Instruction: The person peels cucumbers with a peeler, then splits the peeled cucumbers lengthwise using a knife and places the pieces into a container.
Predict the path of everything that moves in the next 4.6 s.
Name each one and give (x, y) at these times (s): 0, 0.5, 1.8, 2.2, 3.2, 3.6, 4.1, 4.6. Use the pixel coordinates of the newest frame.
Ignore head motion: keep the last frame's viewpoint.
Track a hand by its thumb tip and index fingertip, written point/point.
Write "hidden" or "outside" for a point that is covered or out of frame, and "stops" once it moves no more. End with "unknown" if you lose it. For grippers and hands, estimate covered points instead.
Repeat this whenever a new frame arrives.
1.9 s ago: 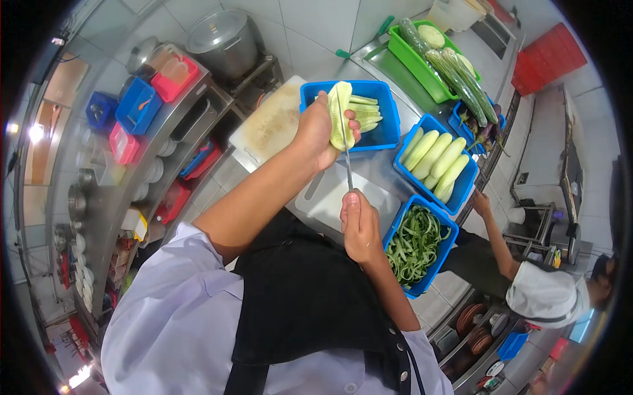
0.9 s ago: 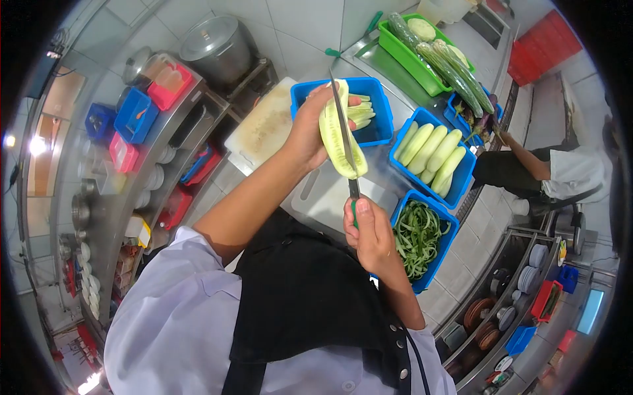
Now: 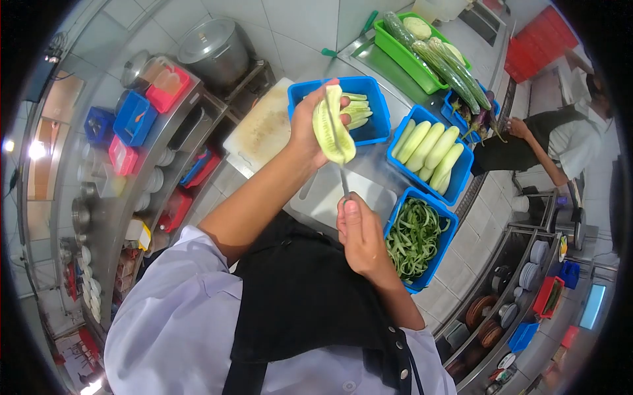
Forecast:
green-handled knife: (341, 173) (345, 164) (348, 135) (345, 128) (341, 107) (332, 98) (327, 96) (323, 95)
peeled cucumber half: (333, 126) (338, 129) (354, 147) (356, 145) (366, 145) (362, 138) (358, 136) (355, 136)
left hand: (325, 86)/(335, 82) (332, 94)/(341, 92) (339, 102)/(356, 103) (341, 103)/(350, 108) (339, 108)/(351, 114) (331, 105)/(346, 109) (328, 103)/(341, 105) (325, 105)/(344, 108)
right hand: (349, 201)/(341, 219) (348, 196)/(345, 201) (350, 182)/(344, 185) (351, 175)/(346, 185) (350, 158)/(349, 139) (343, 144)/(345, 123) (336, 134)/(336, 117) (331, 126)/(339, 106)

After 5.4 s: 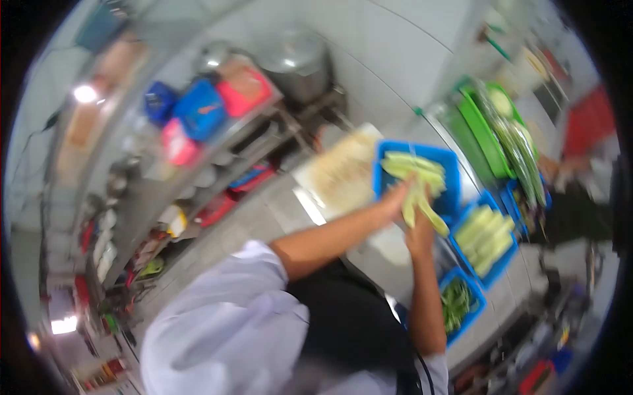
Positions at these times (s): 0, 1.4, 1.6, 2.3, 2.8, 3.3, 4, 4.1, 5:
green-handled knife: (414, 163) (439, 202) (447, 225) (439, 284) (435, 282) (438, 273) (428, 279) (428, 289) (424, 331)
peeled cucumber half: (419, 202) (391, 196) (404, 192) (428, 204) (430, 207) (420, 206) stops
left hand: (417, 179)/(428, 186) (403, 204)/(400, 197) (406, 193)/(413, 180) (422, 209)/(421, 200) (424, 213)/(427, 201) (432, 281)/(431, 281) (433, 222)/(427, 225) (423, 243)/(421, 242) (494, 255)/(498, 235)
right hand: (412, 205)/(422, 186) (442, 217)/(443, 220) (448, 239)/(443, 240) (436, 296)/(431, 285) (426, 295)/(421, 284) (426, 291)/(415, 290) (410, 290)/(405, 291) (416, 296)/(410, 294) (409, 340)/(409, 342)

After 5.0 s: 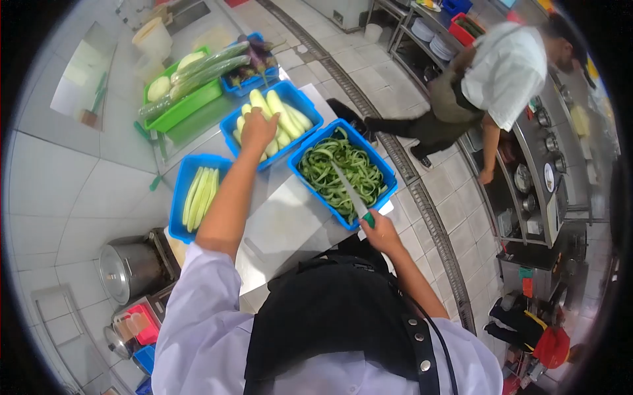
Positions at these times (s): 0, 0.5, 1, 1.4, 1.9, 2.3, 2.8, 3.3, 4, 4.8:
green-handled knife: (356, 199) (364, 193) (364, 193) (361, 187) (299, 191) (248, 205) (215, 249) (207, 247) (208, 246) (210, 239)
peeled cucumber: (257, 129) (245, 135) (263, 128) (260, 143) (248, 203) (208, 231) (211, 225) (211, 217) (201, 210) (205, 208)
left hand: (278, 117)/(259, 111) (265, 123)/(250, 123) (269, 117)/(274, 125) (279, 143)/(275, 142) (244, 205)/(250, 199) (200, 237)/(170, 215) (178, 229)/(184, 223) (180, 219)/(189, 214) (174, 218)/(180, 210) (174, 219)/(182, 207)
right hand: (362, 220)/(368, 216) (371, 211)/(373, 212) (373, 211)/(375, 212) (372, 210)/(371, 208) (307, 212)/(308, 213) (252, 226)/(256, 221) (220, 259)/(232, 267) (221, 260)/(240, 269) (223, 258)/(243, 268) (224, 255)/(239, 256)

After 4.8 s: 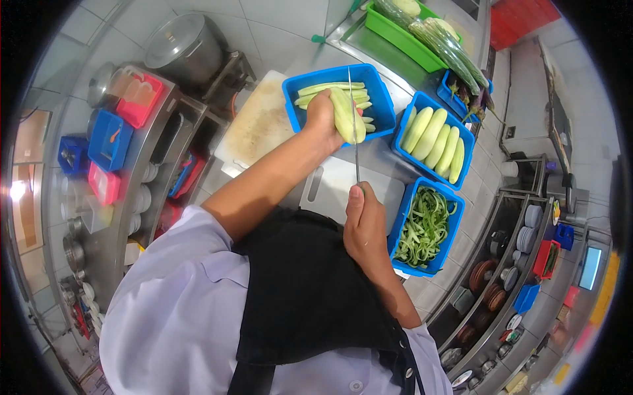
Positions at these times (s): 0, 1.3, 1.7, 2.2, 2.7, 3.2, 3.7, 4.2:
green-handled knife: (356, 158) (352, 151) (350, 144) (341, 126) (338, 117) (338, 106) (340, 107) (333, 92)
peeled cucumber: (346, 117) (347, 126) (348, 127) (343, 129) (344, 134) (346, 128) (354, 143) (348, 143)
left hand: (329, 90)/(348, 95) (332, 97)/(351, 104) (332, 99)/(351, 106) (325, 102)/(343, 108) (326, 104)/(345, 108) (329, 100)/(348, 102) (333, 110)/(353, 116) (339, 97)/(352, 113)
right hand: (354, 186)/(351, 198) (353, 174)/(348, 192) (352, 167)/(345, 183) (346, 159)/(340, 173) (346, 157)/(341, 168) (347, 158)/(343, 169) (344, 155)/(343, 144) (343, 156)/(340, 144)

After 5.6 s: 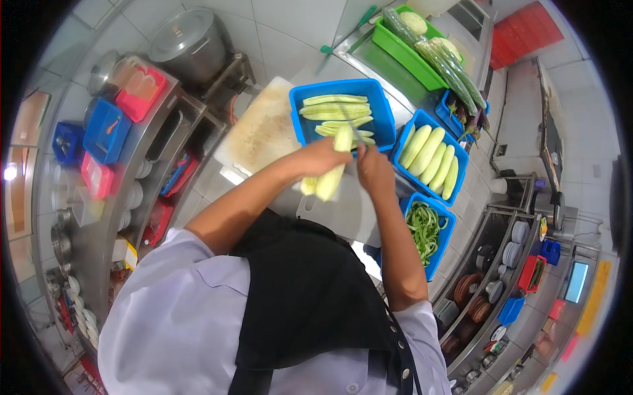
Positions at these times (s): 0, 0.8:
green-handled knife: (356, 136) (391, 192)
peeled cucumber: (329, 166) (345, 183)
left hand: (353, 161)/(346, 157) (368, 179)/(361, 168)
right hand: (362, 147)/(370, 156) (367, 202)/(368, 208)

